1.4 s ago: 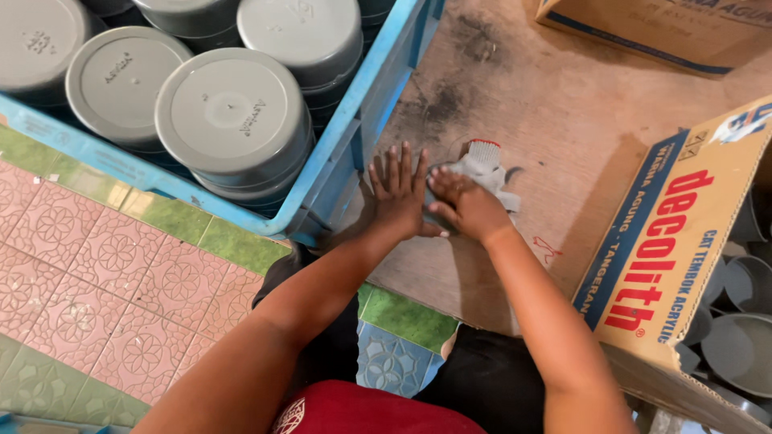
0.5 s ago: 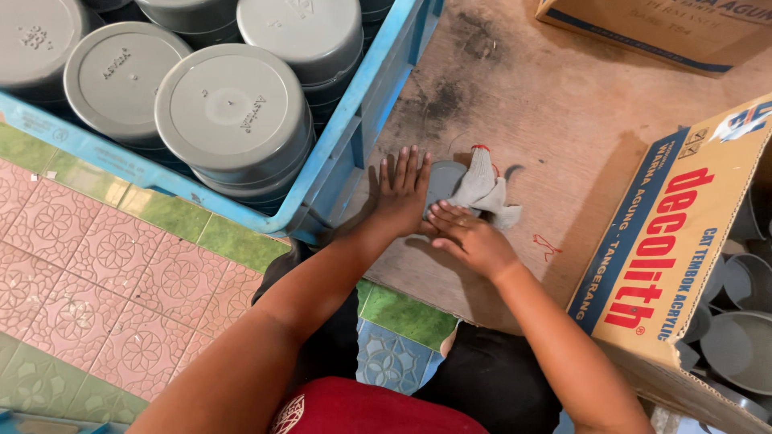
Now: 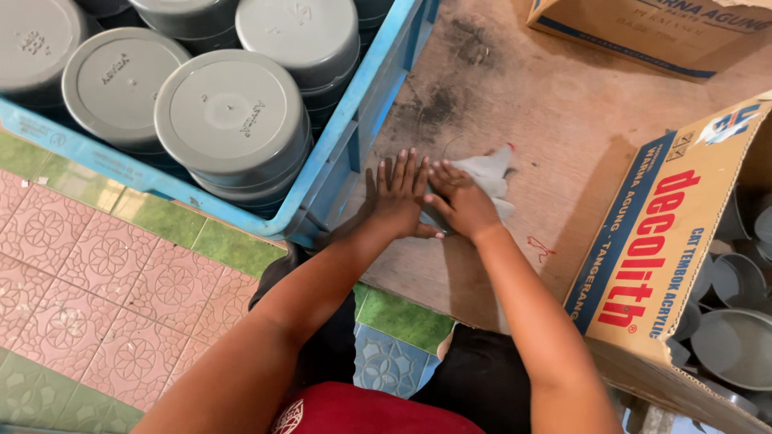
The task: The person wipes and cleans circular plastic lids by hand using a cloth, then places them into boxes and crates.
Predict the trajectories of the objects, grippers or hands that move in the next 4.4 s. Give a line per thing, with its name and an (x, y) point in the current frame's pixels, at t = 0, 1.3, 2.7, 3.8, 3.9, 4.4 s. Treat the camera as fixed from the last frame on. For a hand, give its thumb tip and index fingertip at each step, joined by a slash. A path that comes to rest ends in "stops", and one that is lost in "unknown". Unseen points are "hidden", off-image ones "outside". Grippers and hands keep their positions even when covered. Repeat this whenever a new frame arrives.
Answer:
white cloth glove with red trim: (487, 176) (509, 186) stops
round gray plastic lid: (434, 205) (446, 198) (452, 201) (437, 333) (442, 328) (284, 185)
left hand: (444, 236)/(425, 159) (440, 245)/(444, 160) (436, 245)/(451, 163) (415, 340)/(432, 219) (422, 333)/(436, 209) (344, 235)/(298, 22)
right hand: (425, 198)/(427, 173) (440, 251)/(457, 167) (444, 247)/(457, 170) (436, 344)/(450, 230) (438, 340)/(456, 220) (353, 244)/(340, 38)

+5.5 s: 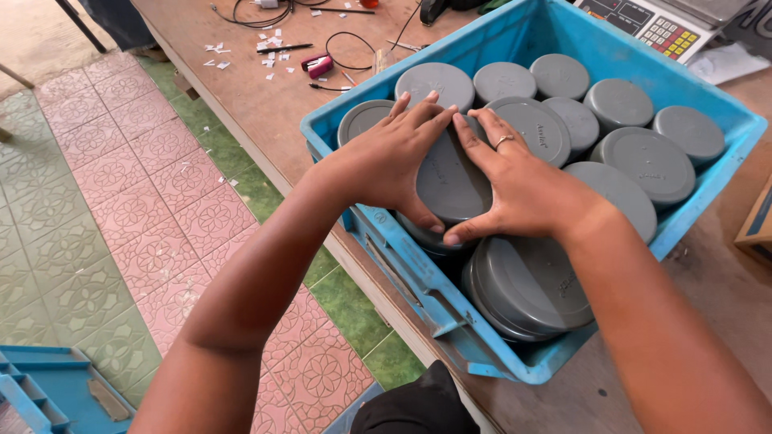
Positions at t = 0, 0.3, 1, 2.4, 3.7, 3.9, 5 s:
round gray plastic lid: (452, 178) (454, 185) (452, 188) (468, 182) stops
left hand: (442, 235)/(454, 106) (441, 245)/(458, 126) (446, 245)/(458, 128) (472, 251)/(479, 124) outside/(759, 425) outside outside
right hand: (448, 244)/(460, 114) (448, 250)/(458, 129) (445, 231)/(457, 144) (456, 234)/(470, 144) outside/(748, 429) outside outside

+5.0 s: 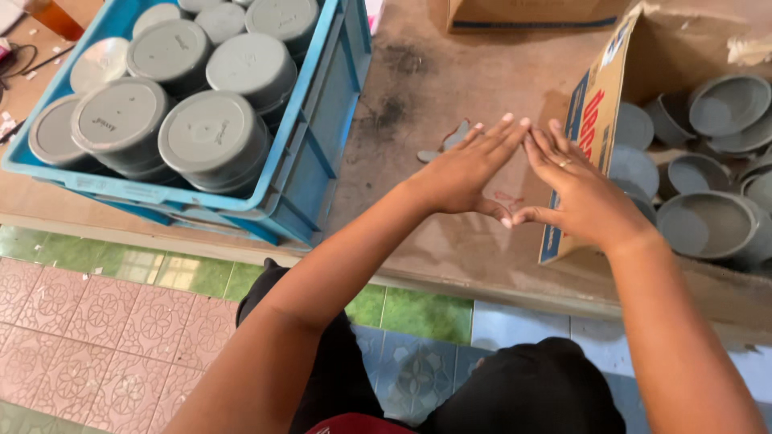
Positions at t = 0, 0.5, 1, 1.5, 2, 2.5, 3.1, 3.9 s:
round gray plastic lid: (631, 172) (631, 172) (631, 172) (631, 172) (631, 172) (629, 166) (641, 154) (633, 153)
left hand: (509, 225)/(526, 131) (607, 176)/(632, 71) (666, 162)/(707, 64) (611, 177)/(664, 109) (610, 158)/(641, 132) (622, 145)/(649, 132) (613, 137)/(649, 119) (602, 149)/(642, 124)
right hand: (516, 220)/(525, 131) (617, 165)/(628, 80) (682, 145)/(705, 64) (653, 195)/(659, 123) (649, 227)/(629, 143) (642, 212)/(640, 140) (634, 203)/(662, 122) (627, 199)/(653, 128)

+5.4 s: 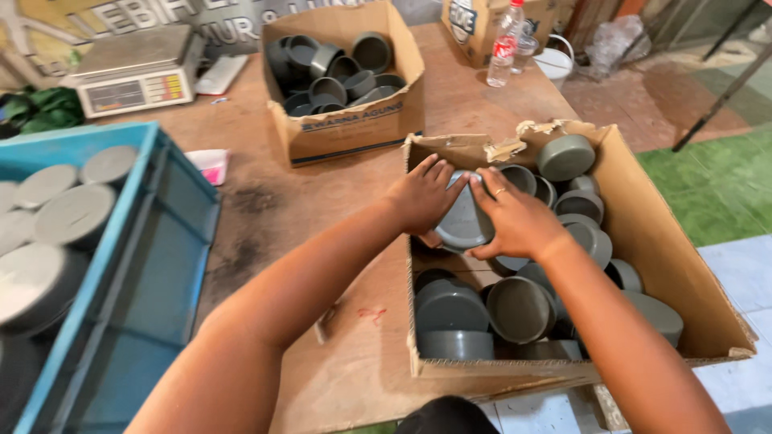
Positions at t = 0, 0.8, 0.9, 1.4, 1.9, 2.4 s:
white cloth glove with red trim: (326, 321) (326, 321) (326, 321) (326, 321) (326, 321) (310, 278)
round gray plastic lid: (464, 213) (291, 308) (276, 325) (261, 356) (254, 348) (257, 348)
left hand: (431, 243)/(466, 175) (279, 358)/(279, 264) (263, 375)/(263, 284) (250, 398)/(251, 325) (244, 391)/(248, 322) (273, 384)/(240, 317)
right hand: (472, 259)/(474, 180) (315, 357)/(295, 262) (300, 370)/(278, 281) (283, 393)/(265, 322) (268, 335)/(264, 299) (311, 295)/(304, 295)

